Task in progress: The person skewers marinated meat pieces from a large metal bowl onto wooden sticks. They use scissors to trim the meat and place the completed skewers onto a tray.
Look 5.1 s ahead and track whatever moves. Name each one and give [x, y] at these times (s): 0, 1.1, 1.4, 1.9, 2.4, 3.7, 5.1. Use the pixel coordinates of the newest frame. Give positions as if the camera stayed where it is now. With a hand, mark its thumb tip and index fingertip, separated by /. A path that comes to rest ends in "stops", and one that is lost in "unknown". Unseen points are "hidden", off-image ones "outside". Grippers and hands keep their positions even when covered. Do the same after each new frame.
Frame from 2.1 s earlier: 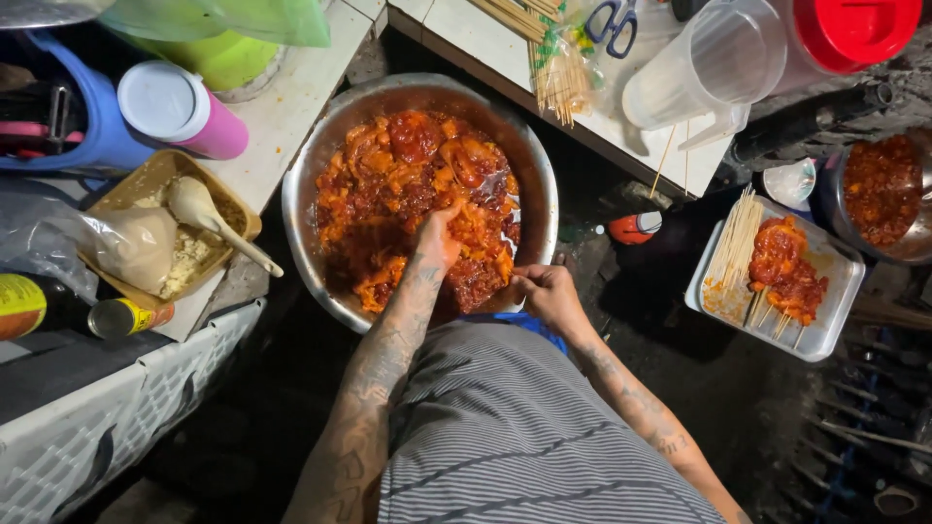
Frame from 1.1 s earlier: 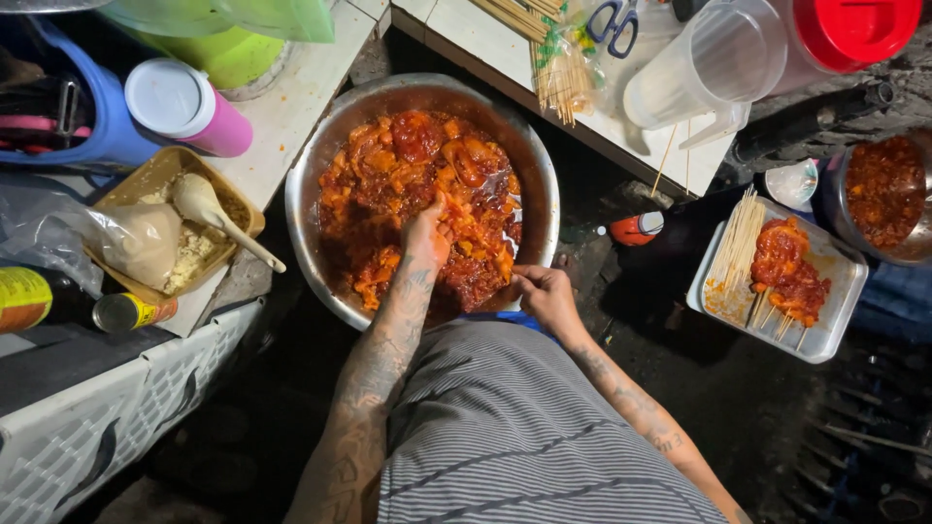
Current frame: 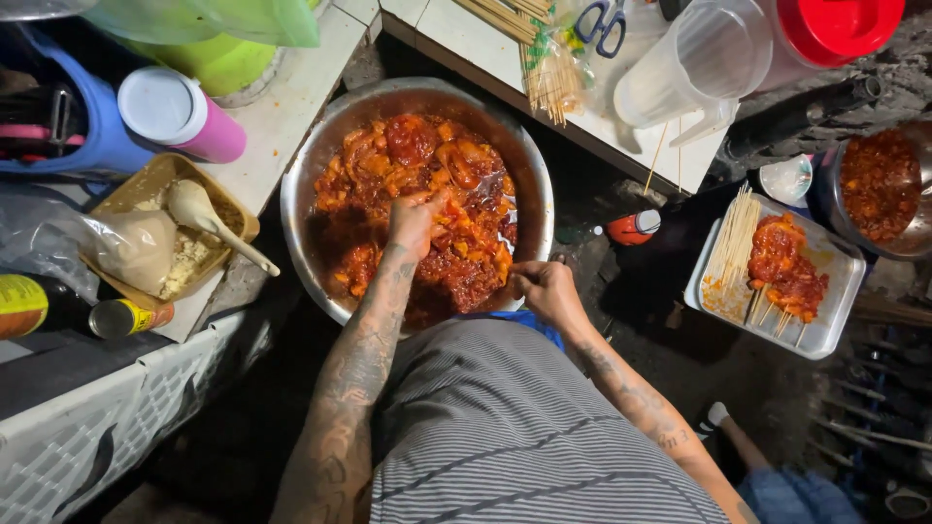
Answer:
marinated meat piece: [447, 208] [452, 194] [453, 190] [461, 193] [464, 189] [459, 187] [474, 204]
left hand: [450, 186]/[441, 189] [466, 189]/[457, 180] [463, 180]/[458, 172] [473, 189]/[467, 180] [469, 183]/[464, 174] [464, 178]/[461, 172] [489, 206]/[472, 198]
right hand: [515, 276]/[509, 269] [510, 274]/[505, 267] [507, 276]/[502, 268] [507, 276]/[503, 268] [506, 274]/[501, 266] [498, 270]/[494, 265] [506, 257]/[503, 253]

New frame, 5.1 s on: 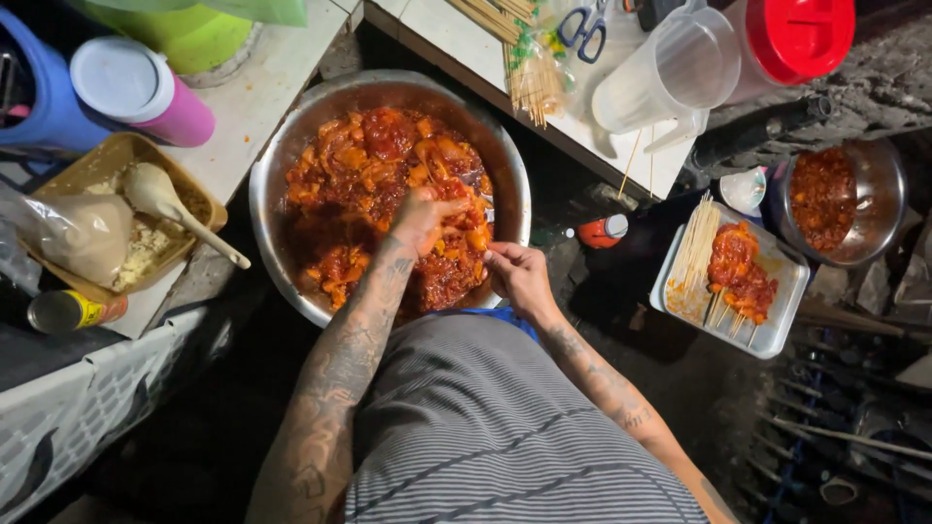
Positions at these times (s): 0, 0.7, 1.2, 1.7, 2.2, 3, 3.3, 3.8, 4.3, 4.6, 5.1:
wooden skewer with marinated meat: [473, 230] [472, 222] [471, 227] [469, 233] [470, 234] [461, 238] [465, 244] [520, 256] [521, 242] [518, 239] [504, 255]
marinated meat piece: [454, 199] [462, 200] [460, 203] [458, 210] [458, 210] [454, 226] [454, 229] hidden hidden hidden hidden
left hand: [469, 202]/[452, 194] [487, 232]/[470, 216] [482, 218]/[477, 224] [464, 199]/[461, 190] [475, 231]/[462, 212] [453, 210]/[451, 216] [444, 216]/[443, 226] [414, 208]/[410, 204] [367, 181]/[358, 178] [374, 173]/[367, 164] [385, 236]/[371, 245]
right hand: [486, 254]/[482, 250] [484, 247]/[482, 252] [486, 250]/[487, 255] [480, 258]/[482, 262] [480, 257]/[482, 262] [475, 266]/[476, 270] [480, 268]/[480, 270] [530, 287]/[529, 291] [534, 274]/[534, 278] [529, 269]/[529, 274] [516, 283]/[516, 286]

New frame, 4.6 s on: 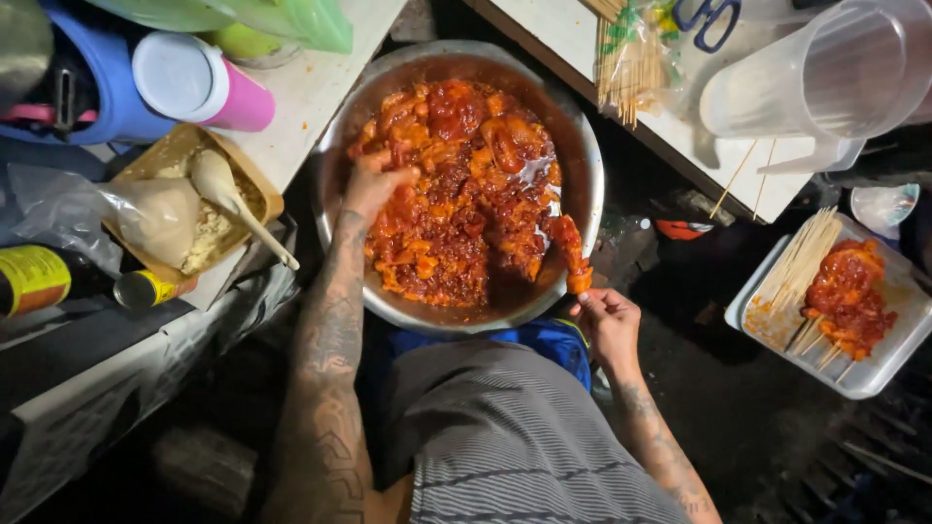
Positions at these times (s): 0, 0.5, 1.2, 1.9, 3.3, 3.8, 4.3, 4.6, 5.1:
wooden skewer with marinated meat: [574, 258] [555, 273] [534, 275] [500, 288] [507, 286] [499, 285] [497, 284] stops
marinated meat piece: hidden [413, 210] [429, 221] [438, 238] [441, 234] [441, 236] [450, 242] [451, 244] [455, 237]
left hand: [422, 177]/[417, 165] [436, 222]/[421, 229] [438, 234]/[427, 215] [455, 249]/[449, 252] [426, 221]/[415, 223] [443, 227]/[431, 223] [451, 235]/[450, 230] [450, 223]/[453, 225] [452, 219]/[451, 222]
right hand: [580, 293]/[580, 298] [563, 306]/[563, 309] [548, 307]/[548, 312] [518, 315]/[517, 317] [532, 323]/[528, 324] [522, 315]/[517, 315] [517, 311]/[513, 311] stops

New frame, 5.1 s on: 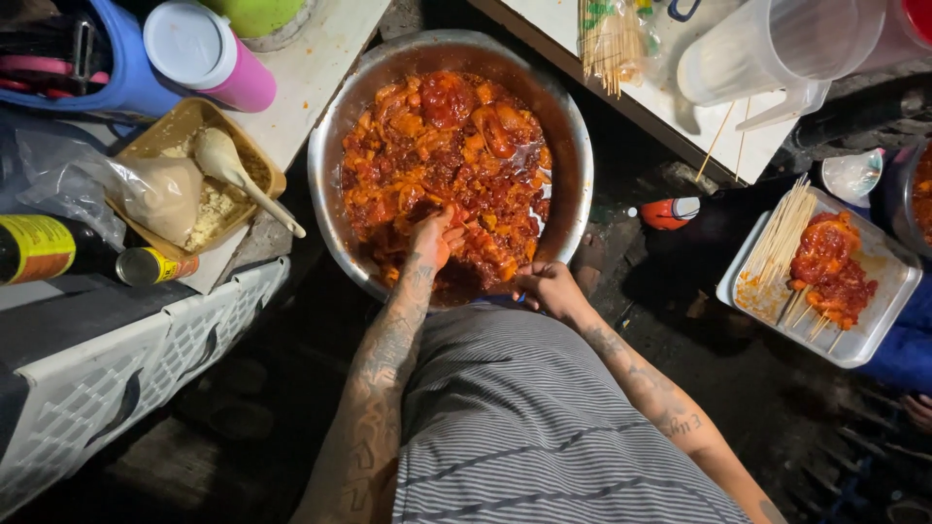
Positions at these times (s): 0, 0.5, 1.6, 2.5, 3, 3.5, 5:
wooden skewer with marinated meat: [497, 256] [501, 254] [505, 251] [508, 248] [505, 253] [504, 253] [508, 239]
marinated meat piece: [454, 221] [460, 225] [475, 221] [482, 219] [482, 215] [486, 223] [488, 212]
left hand: [452, 203]/[450, 208] [457, 205]/[457, 205] [467, 199]/[468, 197] [474, 190]/[476, 189] [474, 188]/[474, 197] [481, 198]/[477, 205] [524, 249]/[509, 226]

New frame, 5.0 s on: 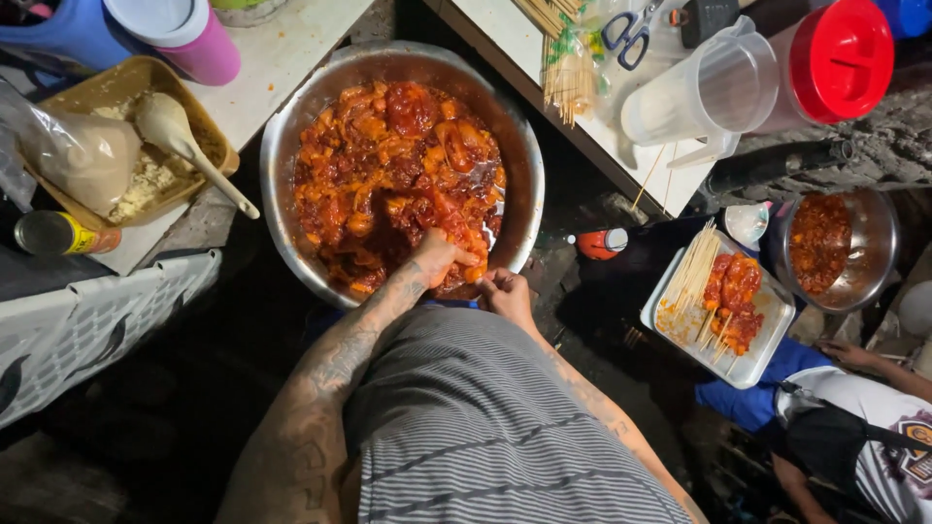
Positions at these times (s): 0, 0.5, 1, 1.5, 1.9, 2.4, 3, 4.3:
left hand: [481, 259]/[467, 237] [441, 196]/[438, 193] [457, 200]/[447, 200] [446, 191]/[438, 200] [459, 203]/[444, 210] [471, 214]/[460, 208] [438, 193]/[433, 204] [456, 215]/[443, 210]

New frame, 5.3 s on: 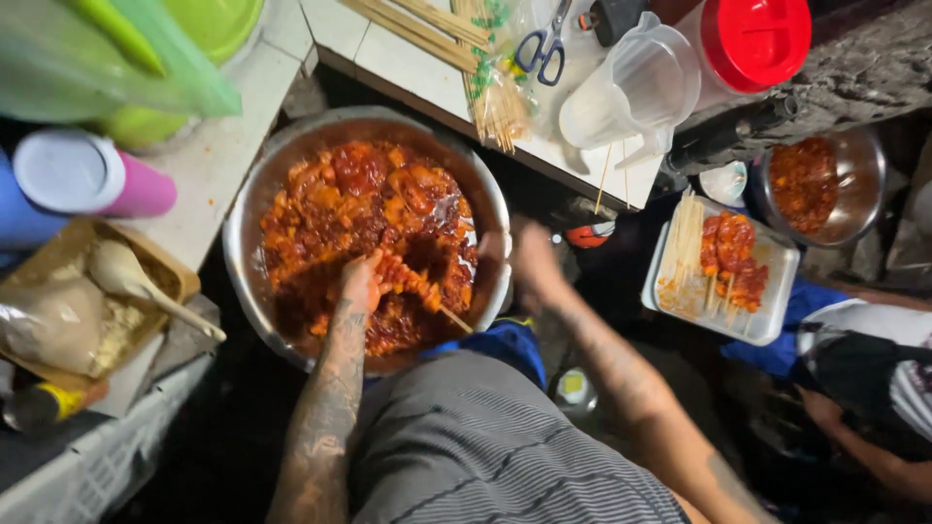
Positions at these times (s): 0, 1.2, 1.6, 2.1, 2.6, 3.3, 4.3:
wooden skewer with marinated meat: [415, 285] [398, 284] [409, 289] [373, 302] [366, 302] [373, 281] [410, 269]
blue-handled scissors: [548, 47] [452, 295] [458, 301] [455, 312] [468, 316] [558, 49] [547, 38]
left hand: [384, 246]/[384, 249] [413, 217]/[407, 217] [415, 217]/[407, 218] [408, 260]/[402, 254] [410, 287]/[406, 285] [324, 252]/[311, 240] [375, 229]/[377, 214]
right hand: [491, 252]/[493, 239] [480, 303]/[433, 318] [484, 326]/[435, 331] [464, 355]/[468, 335] [481, 363]/[489, 340] [545, 56]/[559, 74] [449, 309]/[452, 313]

